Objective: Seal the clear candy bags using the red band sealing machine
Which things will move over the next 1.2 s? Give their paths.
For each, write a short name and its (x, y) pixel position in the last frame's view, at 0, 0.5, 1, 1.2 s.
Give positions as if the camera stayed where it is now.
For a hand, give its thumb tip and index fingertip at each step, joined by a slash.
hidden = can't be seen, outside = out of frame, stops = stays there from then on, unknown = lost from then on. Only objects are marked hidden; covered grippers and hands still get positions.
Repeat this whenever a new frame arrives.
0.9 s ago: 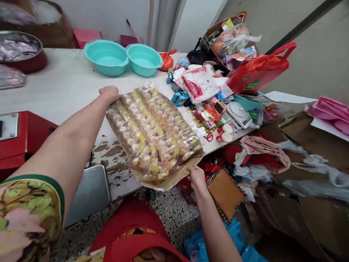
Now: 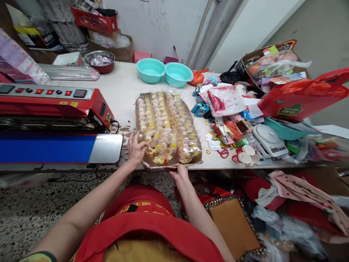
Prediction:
cardboard tray of candy bags: (167, 129) (167, 127) (164, 136) (164, 136)
clear candy bag with yellow label: hidden (162, 136) (169, 134) (169, 127)
left hand: (147, 145)/(147, 146) (159, 136)/(162, 137) (165, 135)/(166, 137) (161, 124)/(161, 115)
right hand: (173, 163)/(177, 161) (169, 155)/(171, 153) (179, 148)/(201, 129) (167, 134)/(170, 120)

